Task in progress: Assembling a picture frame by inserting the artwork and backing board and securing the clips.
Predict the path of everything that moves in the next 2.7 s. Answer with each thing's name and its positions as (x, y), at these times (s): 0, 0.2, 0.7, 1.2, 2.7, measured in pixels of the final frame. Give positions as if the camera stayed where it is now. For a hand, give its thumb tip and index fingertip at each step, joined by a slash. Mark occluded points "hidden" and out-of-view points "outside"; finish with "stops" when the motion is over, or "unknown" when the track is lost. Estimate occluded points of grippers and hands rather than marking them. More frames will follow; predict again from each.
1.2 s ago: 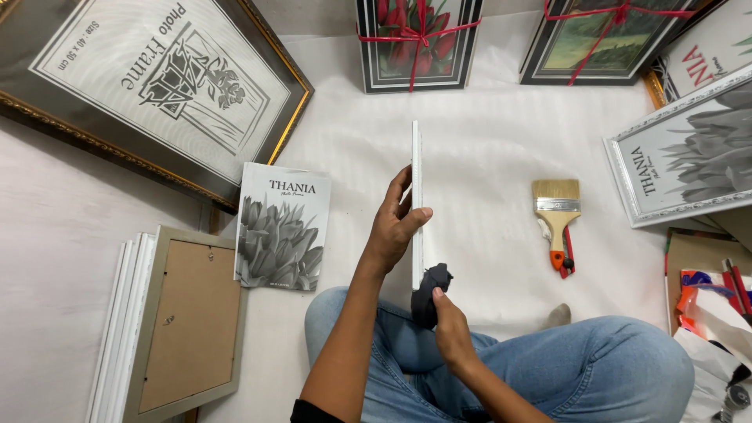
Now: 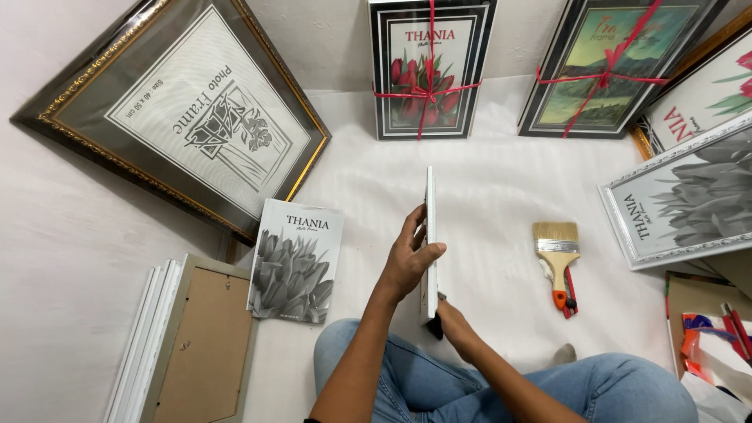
white picture frame with brown backing: (430, 244) (434, 245) (447, 248) (455, 252) (539, 240)
dark cloth: (435, 323) (431, 340) (477, 344) stops
left hand: (446, 248)/(429, 208) (445, 252)/(432, 206) (468, 252)/(445, 207) (419, 241)/(405, 236) (423, 308)/(416, 291)
right hand: (426, 291)/(428, 297) (439, 320)/(427, 329) (469, 322)/(456, 279) (466, 275)/(490, 260) (583, 270)/(603, 256)

